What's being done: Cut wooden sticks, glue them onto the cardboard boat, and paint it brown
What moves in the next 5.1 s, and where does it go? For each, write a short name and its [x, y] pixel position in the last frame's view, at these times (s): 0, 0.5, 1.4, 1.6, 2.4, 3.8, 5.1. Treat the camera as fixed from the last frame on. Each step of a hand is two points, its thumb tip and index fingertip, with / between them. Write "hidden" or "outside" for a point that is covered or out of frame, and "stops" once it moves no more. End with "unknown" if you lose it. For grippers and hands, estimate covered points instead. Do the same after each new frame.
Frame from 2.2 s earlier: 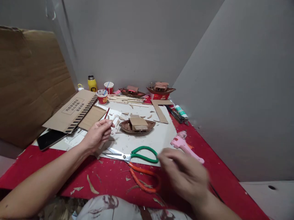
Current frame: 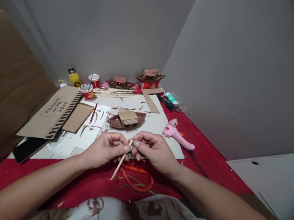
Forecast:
scissors with green and orange handles: [133, 166] [125, 158] [139, 158] [135, 146] [150, 132] [129, 147] [121, 151]
pale wooden stick: [122, 160] [107, 143] [73, 143] [75, 151] [104, 153] [64, 133] [71, 139]
left hand: [135, 148]/[129, 153] [114, 128]/[115, 122] [83, 133]/[87, 126] [87, 139]/[90, 135] [104, 150]/[113, 145] [72, 134]/[69, 132] [80, 141]/[75, 140]
right hand: [130, 143]/[131, 145] [131, 156]/[131, 152] [145, 164]/[137, 156] [138, 175]/[127, 146] [122, 146]/[133, 141] [122, 158]/[128, 151] [118, 158]/[129, 153]

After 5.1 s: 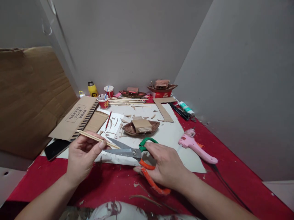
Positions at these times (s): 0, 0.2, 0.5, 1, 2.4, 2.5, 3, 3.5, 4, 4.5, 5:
scissors with green and orange handles: [139, 155] [139, 155] [140, 156] [140, 155] [139, 156] [138, 155] [126, 169] [138, 161] stops
pale wooden stick: [99, 139] [99, 139] [99, 138] [99, 138] [97, 138] [79, 128] [108, 144] [127, 155] [131, 161] [132, 158] [122, 151]
left hand: [106, 142]/[102, 141] [107, 141]/[102, 140] [107, 141]/[102, 140] [104, 139]/[102, 136] [88, 128]/[89, 133] [76, 122]/[78, 128] [106, 134]/[108, 142] [130, 146]/[131, 155] [135, 153]/[134, 166] [133, 149]/[132, 158] [122, 141]/[120, 147]
right hand: [136, 162]/[147, 159] [136, 163]/[148, 160] [136, 163]/[149, 160] [137, 164]/[149, 160] [138, 167]/[148, 160] [137, 167]/[146, 160] [130, 174]/[134, 168] [133, 172]/[137, 182] [133, 183]/[153, 189] [136, 176]/[154, 192] [175, 163]/[182, 174]

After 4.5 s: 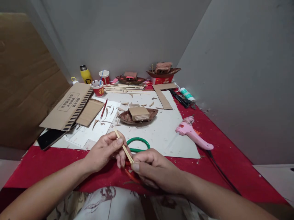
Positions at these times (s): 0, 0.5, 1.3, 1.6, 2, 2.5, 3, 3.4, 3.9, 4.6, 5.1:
scissors with green and orange handles: [130, 152] [130, 152] [130, 152] [118, 159] [118, 158] [149, 154] [140, 146] [141, 147] [141, 148] [142, 153] [142, 153]
pale wooden stick: [124, 147] [114, 140] [68, 127] [74, 129] [74, 128] [65, 127] [81, 141] [88, 138] [90, 139] [93, 139] [93, 137]
left hand: [125, 138]/[125, 147] [114, 130]/[113, 136] [63, 120]/[64, 121] [69, 124]/[70, 124] [72, 125]/[71, 124] [57, 121]/[62, 124] [78, 138]/[79, 139] [83, 136]/[87, 136] [86, 136]/[89, 137] [86, 137]/[90, 137] [89, 135]/[92, 134]
right hand: [128, 166]/[147, 180] [171, 153]/[177, 162] [122, 170]/[121, 171] [141, 161]/[131, 153] [145, 167]/[132, 160] [152, 163]/[152, 162] [139, 160]/[143, 140] [143, 159]/[144, 144] [142, 159]/[144, 144] [142, 165]/[147, 154] [141, 163]/[151, 158]

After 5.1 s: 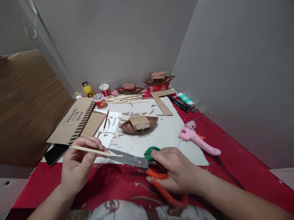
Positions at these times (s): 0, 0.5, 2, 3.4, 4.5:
scissors with green and orange handles: [145, 164] [143, 159] [133, 171] stops
pale wooden stick: [97, 152] [80, 137] [126, 169] [87, 139] [112, 153]
left hand: [94, 150]/[96, 149] [80, 135]/[79, 138] [128, 163]/[126, 171] [84, 138]/[84, 136] [110, 151]/[115, 147]
right hand: [146, 176]/[155, 169] [147, 168]/[151, 163] [134, 197]/[153, 197] [125, 189]/[120, 182] [116, 164]/[121, 170]

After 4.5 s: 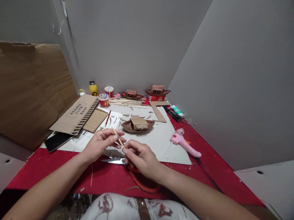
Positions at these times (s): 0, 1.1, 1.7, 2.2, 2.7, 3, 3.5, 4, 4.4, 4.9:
scissors with green and orange handles: [125, 163] [130, 163] [149, 157] [149, 154] [133, 155] [135, 160] [135, 160] [135, 160] [134, 153] [148, 156]
pale wooden stick: [119, 139] [112, 127] [109, 135] [112, 134] [110, 143] [112, 147] [124, 149] [131, 158] [113, 131] [111, 128]
left hand: [119, 136]/[122, 135] [114, 129]/[114, 130] [110, 126]/[110, 128] [112, 127]/[109, 129] [114, 132]/[113, 132] [122, 141]/[119, 143] [128, 150]/[127, 152] [133, 159]/[132, 164] [118, 131]/[117, 128] [114, 128]/[112, 130]
right hand: [122, 149]/[125, 155] [151, 173]/[140, 166] [150, 166]/[155, 166] [148, 166]/[152, 160] [139, 163]/[140, 154] [131, 142]/[131, 149] [130, 148]/[137, 155] [136, 156]/[144, 165] [150, 166]/[145, 159] [145, 163]/[155, 162]

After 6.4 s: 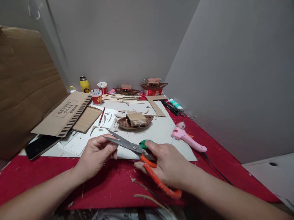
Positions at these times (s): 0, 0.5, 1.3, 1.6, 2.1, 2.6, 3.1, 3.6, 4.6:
scissors with green and orange handles: [140, 152] [146, 145] [133, 150] [137, 147] [141, 138] [145, 136] [144, 138] [145, 138] [141, 144]
pale wooden stick: [110, 142] [109, 137] [107, 150] [112, 147] [120, 143] [123, 145] [122, 146] [117, 139] [103, 129]
left hand: [121, 143]/[119, 147] [114, 137]/[116, 139] [113, 131]/[112, 133] [110, 126]/[108, 130] [114, 129]/[110, 131] [125, 141]/[122, 144] [128, 145]/[126, 148] [121, 140]/[118, 137] [106, 128]/[103, 127]
right hand: [135, 162]/[149, 159] [140, 154]/[153, 156] [139, 155]/[144, 152] [141, 153]/[147, 152] [136, 158]/[139, 154] [132, 152]/[135, 151] [132, 152]/[135, 152] [135, 152]/[139, 150] [140, 151]/[147, 141]

